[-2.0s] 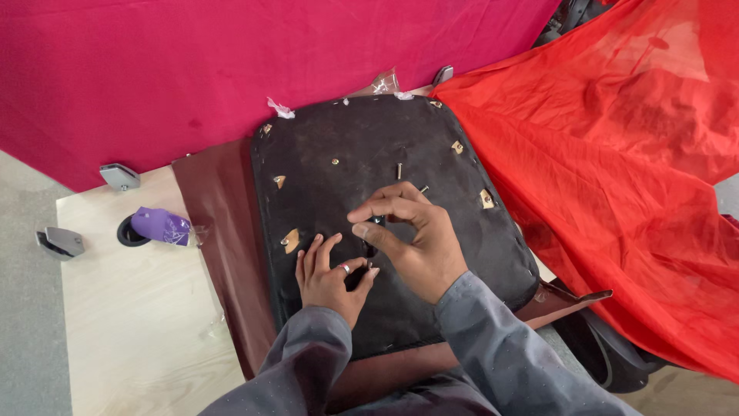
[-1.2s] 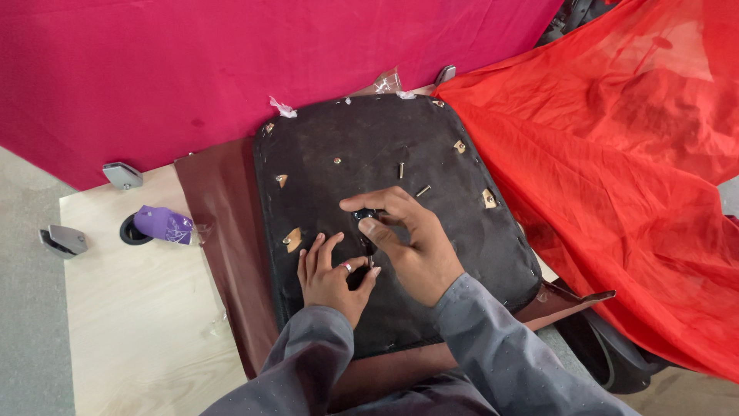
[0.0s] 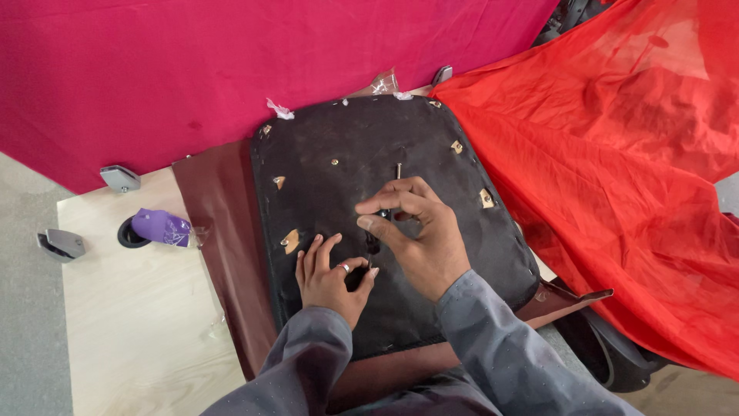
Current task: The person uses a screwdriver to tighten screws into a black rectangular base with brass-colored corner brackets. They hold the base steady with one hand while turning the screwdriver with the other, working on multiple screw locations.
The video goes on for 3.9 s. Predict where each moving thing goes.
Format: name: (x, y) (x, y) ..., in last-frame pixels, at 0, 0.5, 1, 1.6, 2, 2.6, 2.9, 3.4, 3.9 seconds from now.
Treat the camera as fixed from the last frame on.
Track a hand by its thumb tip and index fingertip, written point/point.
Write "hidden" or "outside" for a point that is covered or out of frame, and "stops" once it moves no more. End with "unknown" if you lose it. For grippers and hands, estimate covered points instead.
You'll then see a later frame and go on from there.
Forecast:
right hand: (363, 223)/(360, 209) (363, 226)/(357, 206) (380, 217)/(355, 209) (371, 223)/(353, 205) (356, 234)/(347, 216) (359, 232)/(350, 214) (375, 216)/(351, 203) (365, 223)/(348, 206) (358, 232)/(351, 215)

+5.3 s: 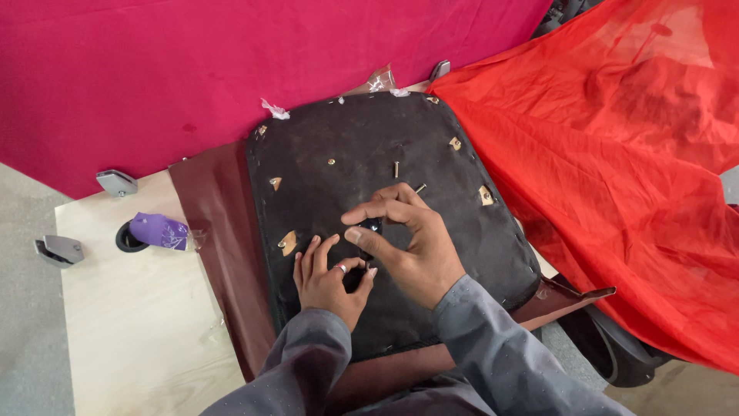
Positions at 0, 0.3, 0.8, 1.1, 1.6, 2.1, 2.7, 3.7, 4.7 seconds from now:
right hand: (353, 238)/(348, 221) (370, 220)/(347, 201) (363, 226)/(345, 204) (350, 240)/(345, 222) (360, 228)/(346, 211) (367, 222)/(348, 205) (362, 226)/(344, 208) (353, 235)/(343, 224) (366, 223)/(345, 207)

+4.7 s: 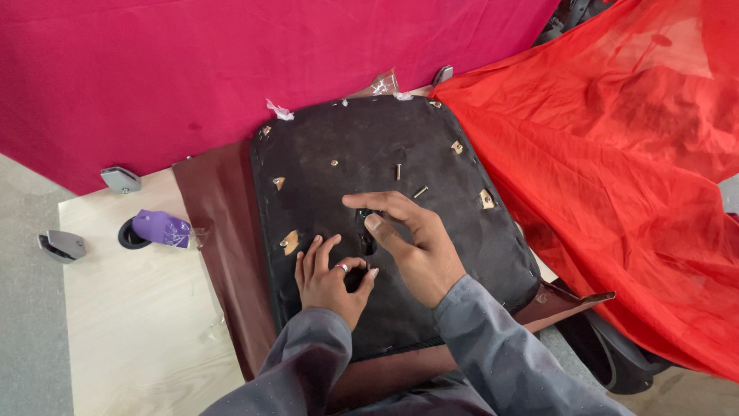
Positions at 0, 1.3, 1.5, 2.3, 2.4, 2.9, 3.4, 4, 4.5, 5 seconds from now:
right hand: (369, 223)/(348, 207) (368, 217)/(349, 203) (363, 224)/(346, 207) (361, 228)/(354, 212) (363, 228)/(358, 214) (356, 237)/(347, 220) (369, 221)/(353, 209) (365, 225)/(349, 208) (360, 235)/(351, 220) (357, 235)/(354, 214)

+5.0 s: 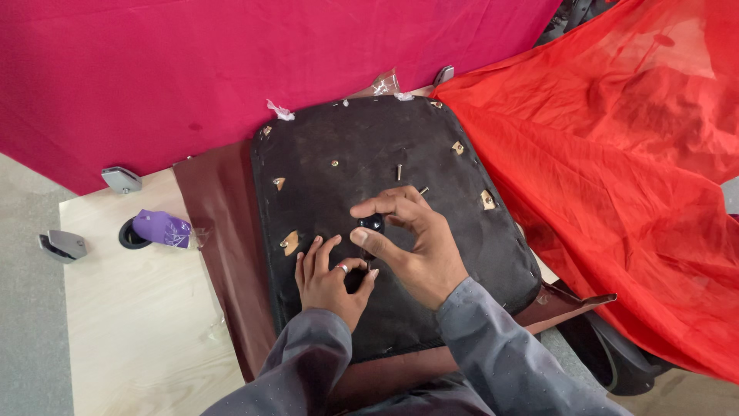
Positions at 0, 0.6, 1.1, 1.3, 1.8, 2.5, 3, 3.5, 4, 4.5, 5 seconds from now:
right hand: (357, 236)/(354, 215) (373, 219)/(353, 203) (371, 221)/(353, 208) (374, 219)/(355, 208) (368, 223)/(349, 213) (370, 221)/(348, 215) (370, 222)/(348, 215) (370, 220)/(348, 215) (375, 219)/(356, 203) (360, 232)/(359, 215) (365, 228)/(352, 204)

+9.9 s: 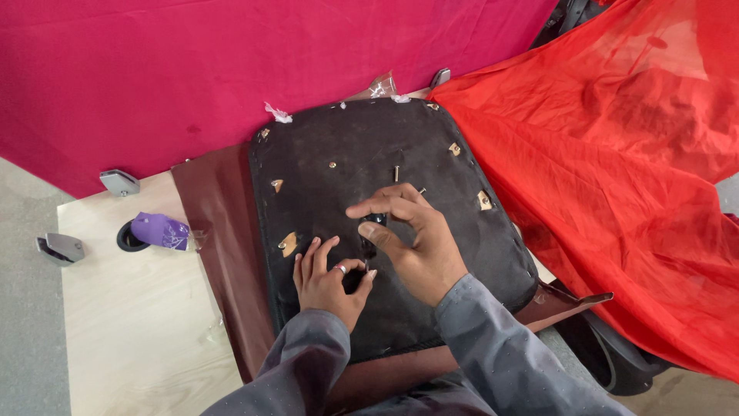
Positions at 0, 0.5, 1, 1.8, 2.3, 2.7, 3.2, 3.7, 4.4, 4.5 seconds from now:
right hand: (364, 231)/(352, 215) (358, 233)/(356, 211) (367, 224)/(354, 206) (364, 232)/(353, 214) (361, 234)/(357, 216) (373, 219)/(351, 205) (367, 229)/(346, 209) (363, 235)/(357, 207) (373, 225)/(357, 204) (368, 238)/(360, 207)

